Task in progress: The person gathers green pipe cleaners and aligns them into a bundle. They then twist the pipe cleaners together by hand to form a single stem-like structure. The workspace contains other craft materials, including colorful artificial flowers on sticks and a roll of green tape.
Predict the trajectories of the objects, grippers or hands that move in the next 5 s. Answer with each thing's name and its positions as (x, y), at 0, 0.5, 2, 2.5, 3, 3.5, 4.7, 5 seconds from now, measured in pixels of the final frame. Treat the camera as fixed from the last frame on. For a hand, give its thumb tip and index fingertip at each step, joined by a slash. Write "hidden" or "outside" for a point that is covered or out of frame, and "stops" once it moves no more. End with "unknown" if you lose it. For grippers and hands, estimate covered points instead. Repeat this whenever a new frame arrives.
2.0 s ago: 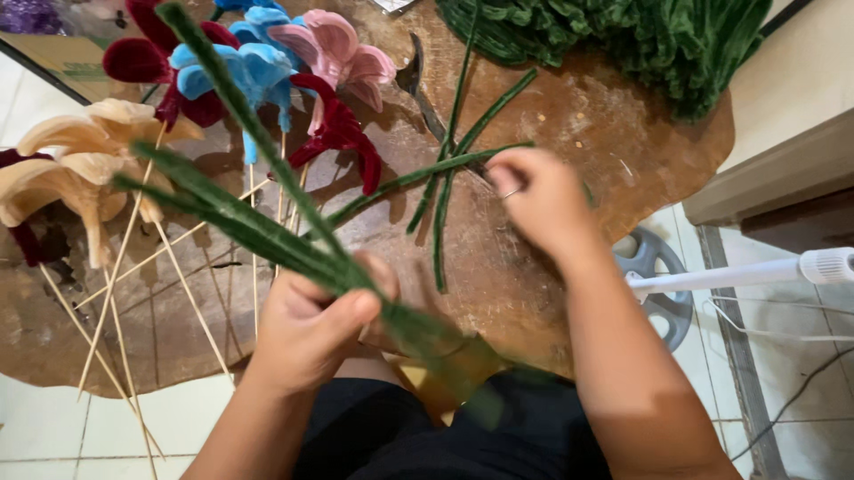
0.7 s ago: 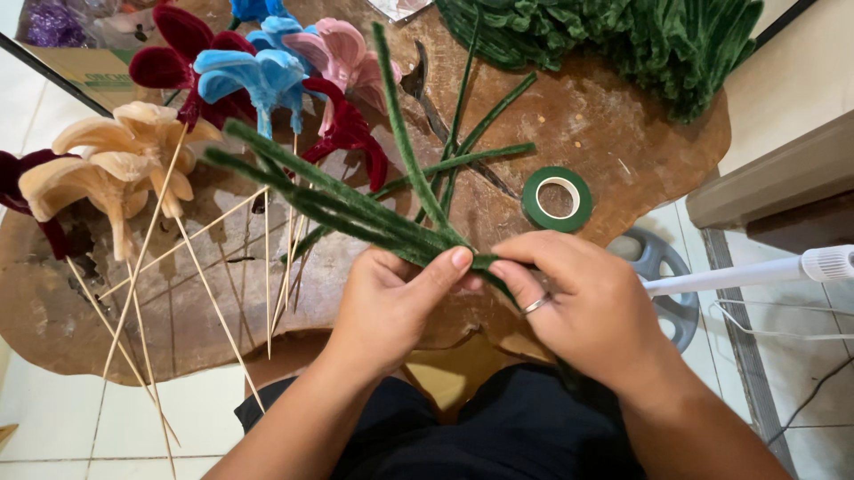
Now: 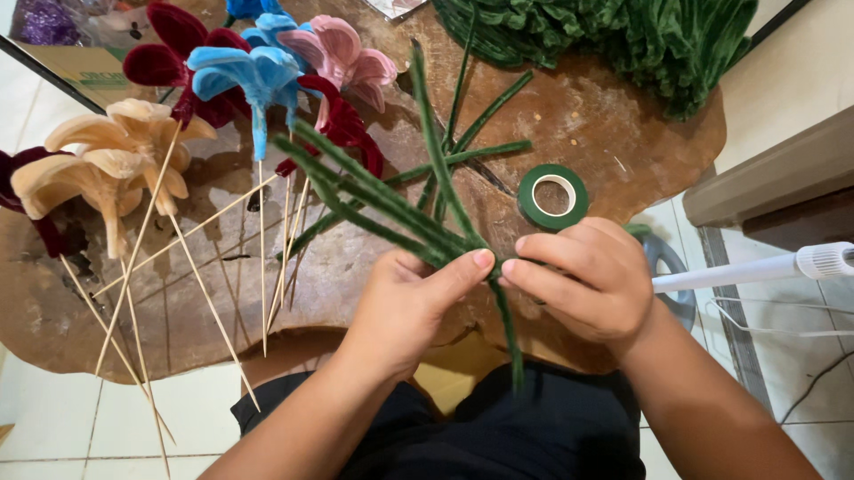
bundle of green pipe cleaners: (420, 224) (445, 231) (436, 219) (464, 260) (442, 211) (488, 231) (612, 235) (640, 219)
left hand: (487, 257)/(476, 287) (509, 260)/(509, 301) (519, 263)/(503, 280) (528, 268)/(522, 270) (522, 270)/(508, 276) (541, 303)/(553, 309) (515, 290)/(527, 272) (518, 290)/(533, 274)
right hand: (508, 280)/(508, 265) (527, 288)/(531, 262) (536, 282)/(533, 278) (539, 266)/(528, 278) (522, 270)/(529, 243) (552, 286)/(550, 317) (539, 271)/(534, 259) (523, 286)/(513, 263)

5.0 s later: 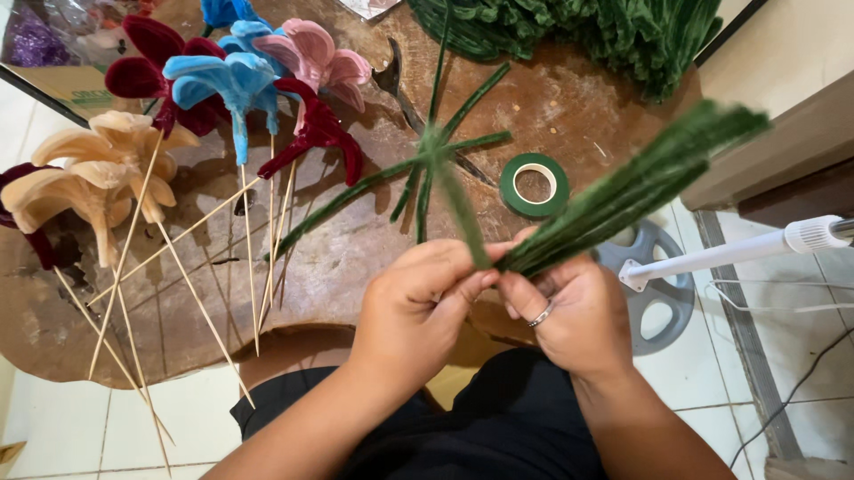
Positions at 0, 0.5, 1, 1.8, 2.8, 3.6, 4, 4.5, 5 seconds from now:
bundle of green pipe cleaners: (607, 200) (610, 215) (577, 154) (562, 166) (507, 178) (411, 215) (410, 223) (405, 218) (428, 214)
left hand: (492, 276)/(505, 259) (489, 269)/(500, 246) (473, 239)/(478, 221) (491, 228)/(494, 202) (461, 192)/(473, 174) (459, 205)/(451, 180) (467, 206)/(459, 193) (466, 202)/(457, 186) (458, 208)/(454, 161)
right hand: (502, 274)/(492, 252) (491, 265)/(495, 227) (538, 153)/(505, 174) (507, 183)/(469, 180) (462, 212)/(464, 150) (472, 199)/(462, 206) (469, 200)/(469, 213) (468, 196)/(467, 208) (475, 190)/(465, 201)

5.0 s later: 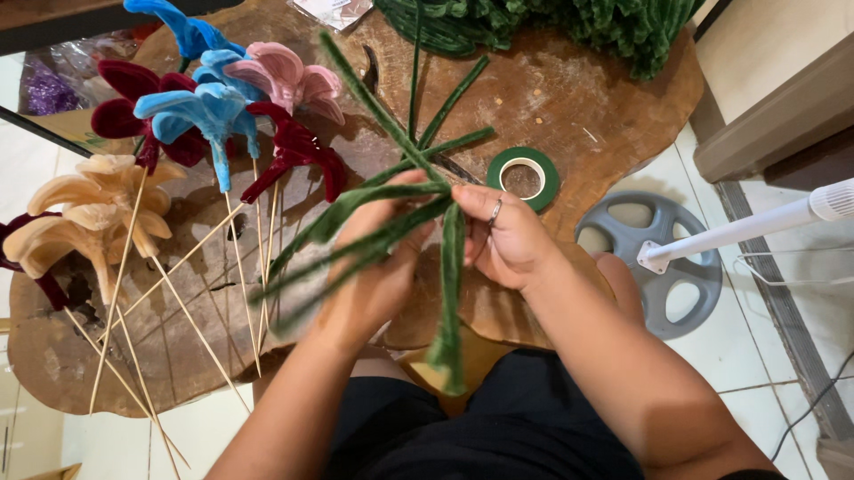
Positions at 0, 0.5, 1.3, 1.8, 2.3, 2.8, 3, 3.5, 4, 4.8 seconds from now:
bundle of green pipe cleaners: (407, 224) (433, 156) (495, 170) (505, 173) (501, 180) (499, 211) (498, 215) (499, 220) (504, 209) (537, 198)
left hand: (432, 216)/(423, 169) (436, 207)/(419, 176) (420, 221)/(432, 202) (443, 221)/(452, 216) (457, 250)/(475, 250) (471, 291)/(496, 287) (474, 293)/(494, 283) (472, 301)/(497, 293) (459, 258)/(478, 245) (476, 274)/(493, 261)
right hand: (456, 193)/(448, 205) (418, 223)/(415, 159) (472, 175)/(450, 165) (464, 188)/(441, 177) (476, 174)/(455, 201) (489, 179)/(472, 212) (489, 182)/(473, 219) (498, 174)/(478, 207) (524, 158)/(495, 188) (562, 163)/(515, 195)

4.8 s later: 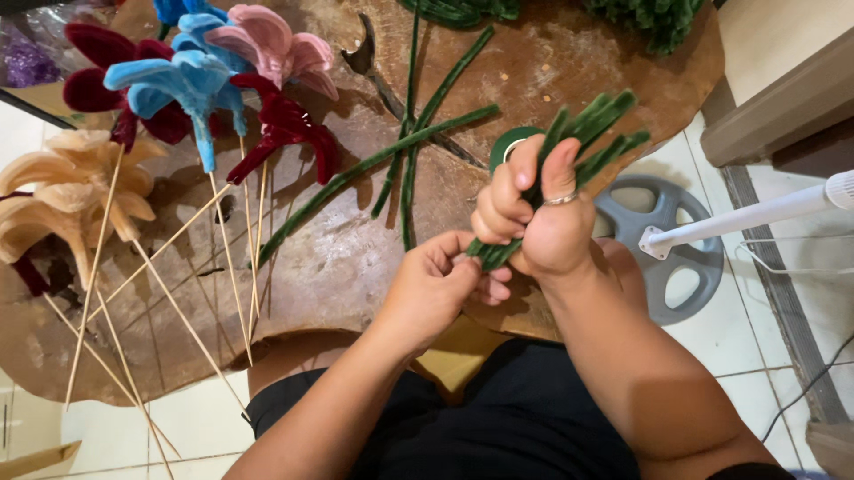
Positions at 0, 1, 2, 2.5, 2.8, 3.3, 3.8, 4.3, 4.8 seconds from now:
bundle of green pipe cleaners: (547, 180) (445, 201) (447, 198) (423, 198) (433, 207) (448, 218) (470, 223) (466, 227) (462, 245)
left hand: (479, 261)/(496, 247) (445, 238)/(456, 250) (453, 221)/(465, 247) (437, 211)/(446, 228) (450, 219)/(457, 238) (464, 232)/(470, 258) (478, 233)/(484, 265) (473, 233)/(479, 259) (478, 230)/(487, 255)
right hand: (577, 142)/(524, 176) (452, 193)/(444, 206) (479, 162)/(469, 173) (464, 170)/(469, 154) (460, 181)/(472, 162) (459, 168)/(428, 163) (475, 168)/(446, 160) (466, 175)/(444, 164) (446, 184)/(432, 186)

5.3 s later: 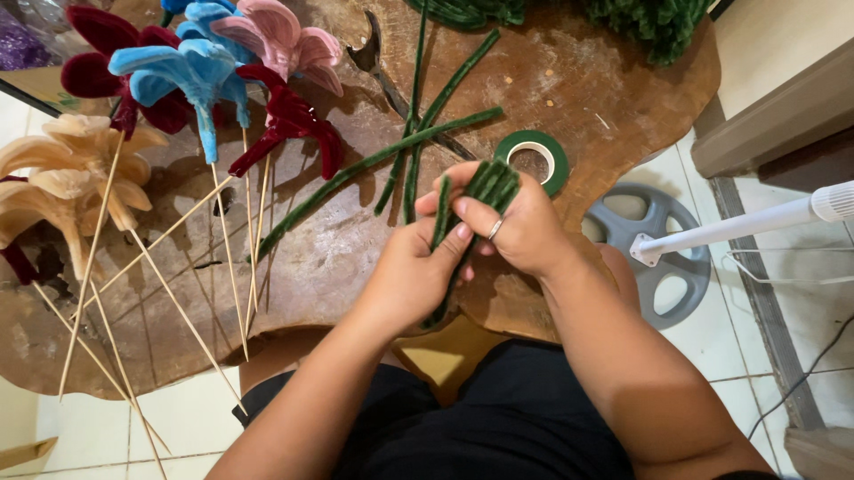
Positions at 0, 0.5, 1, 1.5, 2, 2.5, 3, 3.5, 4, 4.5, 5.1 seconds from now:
bundle of green pipe cleaners: (464, 240) (470, 264) (474, 251) (464, 276) (458, 275) (469, 311) (471, 310) (461, 302) (457, 307) (450, 307) (458, 319)
left hand: (469, 217)/(473, 253) (495, 251)/(505, 268) (477, 221)/(493, 289) (495, 240)/(501, 258) (480, 243)/(488, 259) (489, 290)/(502, 309) (495, 282)/(508, 305) (499, 287)/(485, 325) (499, 283)/(482, 331) (485, 267)/(489, 292) (490, 258)/(501, 281)
right hand: (449, 207)/(440, 186) (465, 215)/(437, 214) (472, 177)/(460, 213) (460, 202)/(441, 247) (491, 174)/(424, 188) (514, 267)/(438, 236) (515, 277)/(463, 252) (502, 279)/(468, 252) (495, 274)/(464, 256) (480, 240)/(466, 237) (497, 253)/(474, 245)

